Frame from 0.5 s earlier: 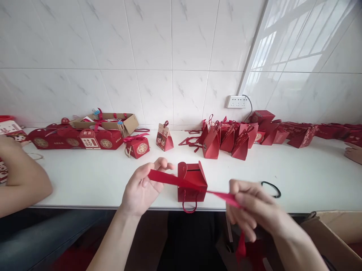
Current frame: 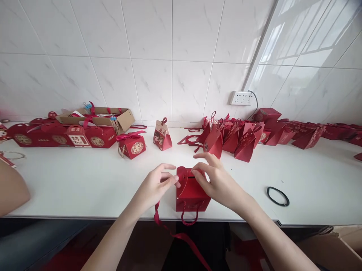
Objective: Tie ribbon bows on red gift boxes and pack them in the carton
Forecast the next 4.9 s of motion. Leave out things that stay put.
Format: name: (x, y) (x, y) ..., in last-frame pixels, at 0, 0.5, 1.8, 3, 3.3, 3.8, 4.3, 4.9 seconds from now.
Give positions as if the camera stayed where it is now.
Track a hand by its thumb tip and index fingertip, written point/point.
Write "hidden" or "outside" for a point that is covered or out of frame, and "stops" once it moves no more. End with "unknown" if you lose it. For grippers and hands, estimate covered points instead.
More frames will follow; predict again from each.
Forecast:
red satin ribbon: (167, 228) (163, 215) (164, 205) (169, 197) (171, 206) (171, 204) stops
left hand: (179, 175)/(178, 170) (180, 175)/(181, 182) (179, 172)/(180, 174) (196, 143)/(190, 154) (191, 165)/(182, 175) (200, 169)/(194, 180) (195, 169)/(189, 177) (193, 170)/(189, 177)
right hand: (197, 172)/(193, 175) (190, 177)/(184, 178) (187, 172)/(184, 176) (192, 178)/(204, 155) (205, 184)/(205, 169) (205, 186)/(206, 166) stops

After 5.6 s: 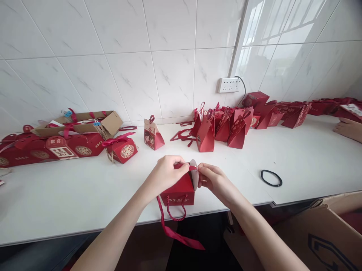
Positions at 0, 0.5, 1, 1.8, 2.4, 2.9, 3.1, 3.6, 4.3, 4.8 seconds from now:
square red gift box with cord handles: (179, 187) (182, 183) (184, 186) (187, 186) (190, 192) (192, 195) (191, 197) (189, 193) (191, 185) (193, 180)
red satin ribbon: (162, 207) (182, 167) (192, 165) (194, 163) (190, 166) (185, 127) (182, 128) (185, 151) (183, 165) (192, 170)
left hand: (188, 164)/(186, 173) (164, 174)/(164, 172) (164, 177)/(163, 185) (148, 163)/(151, 164) (180, 125)/(180, 118) (192, 113)/(189, 120) (186, 113)/(182, 119) (191, 133)/(190, 137) (148, 165)/(147, 166) (146, 180)/(143, 181)
right hand: (196, 164)/(200, 178) (224, 132)/(232, 141) (236, 101)/(247, 111) (261, 90)/(271, 96) (207, 96)/(206, 91) (180, 93)/(181, 97) (191, 100)/(193, 90) (182, 150)/(184, 139) (226, 150)/(221, 150) (240, 165)/(236, 165)

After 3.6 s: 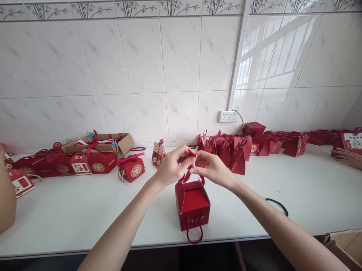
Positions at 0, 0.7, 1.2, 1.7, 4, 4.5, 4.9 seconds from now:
square red gift box with cord handles: (192, 205) (194, 204) (197, 203) (197, 205) (198, 184) (198, 207) (196, 208)
red satin ribbon: (189, 172) (188, 185) (195, 192) (197, 193) (198, 165) (198, 196) (196, 196)
left hand: (195, 157)/(194, 160) (158, 182)/(156, 184) (153, 199)/(150, 200) (208, 204)/(208, 187) (180, 167)/(176, 173) (179, 187)/(168, 195) (182, 191)/(178, 199)
right hand: (188, 171)/(189, 162) (225, 174)/(221, 173) (240, 190)/(238, 191) (201, 188)/(213, 199) unknown

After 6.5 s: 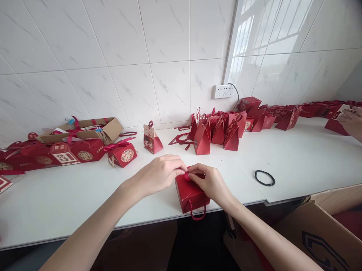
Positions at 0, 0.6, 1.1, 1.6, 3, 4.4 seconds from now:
red satin ribbon: (187, 175) (190, 172) (191, 173) (191, 175) (191, 179) (190, 182)
left hand: (182, 170)/(186, 177) (185, 174)/(188, 175) (190, 170)/(190, 181) (189, 173)/(186, 185) (187, 175)/(190, 187) (177, 183)/(176, 189)
right hand: (189, 175)/(185, 174) (191, 170)/(190, 173) (191, 169)/(191, 173) (195, 179)/(196, 179) (193, 172)/(198, 179) (207, 180)/(207, 184)

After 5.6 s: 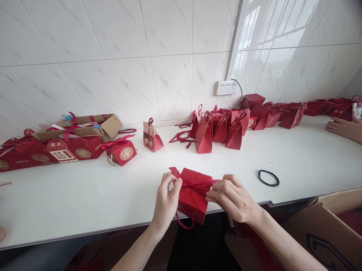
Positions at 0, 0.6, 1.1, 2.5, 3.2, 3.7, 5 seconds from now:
square red gift box with cord handles: (193, 196) (197, 197) (204, 198) (197, 179) (193, 180) (196, 182) (196, 176)
red satin ribbon: (192, 185) (197, 183) (203, 180) (195, 168) (191, 170) (193, 168) (197, 168)
left hand: (179, 178)/(175, 189) (176, 152)/(178, 154) (199, 181)/(196, 175) (179, 164)/(179, 168) (191, 183)/(182, 196) (184, 166)/(180, 177) (186, 165)/(180, 172)
right hand: (213, 194)/(208, 196) (212, 206)/(200, 198) (215, 185)/(226, 199) (212, 157)/(217, 170) (198, 158)/(215, 165) (198, 158)/(207, 167) (185, 187)/(179, 188)

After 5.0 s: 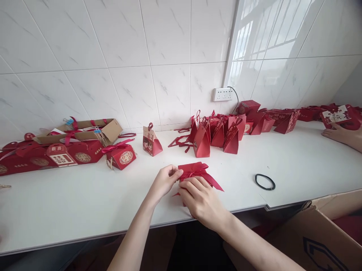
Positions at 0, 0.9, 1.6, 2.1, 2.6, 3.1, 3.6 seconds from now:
square red gift box with cord handles: (194, 179) (197, 185) (196, 183) (196, 182) (200, 174) (217, 188) (280, 226)
red satin ribbon: (195, 171) (198, 176) (193, 174) (192, 172) (200, 175) (229, 199) (288, 253)
left hand: (184, 168)/(179, 176) (197, 174)/(188, 170) (184, 167)/(178, 179) (182, 165)/(178, 178) (189, 173)/(184, 180) (226, 218)/(236, 222) outside
right hand: (184, 190)/(178, 192) (198, 225)/(191, 227) (206, 166)/(212, 175) (214, 170)/(206, 168) (205, 187)/(215, 153) (224, 200)/(257, 169) (275, 235)/outside

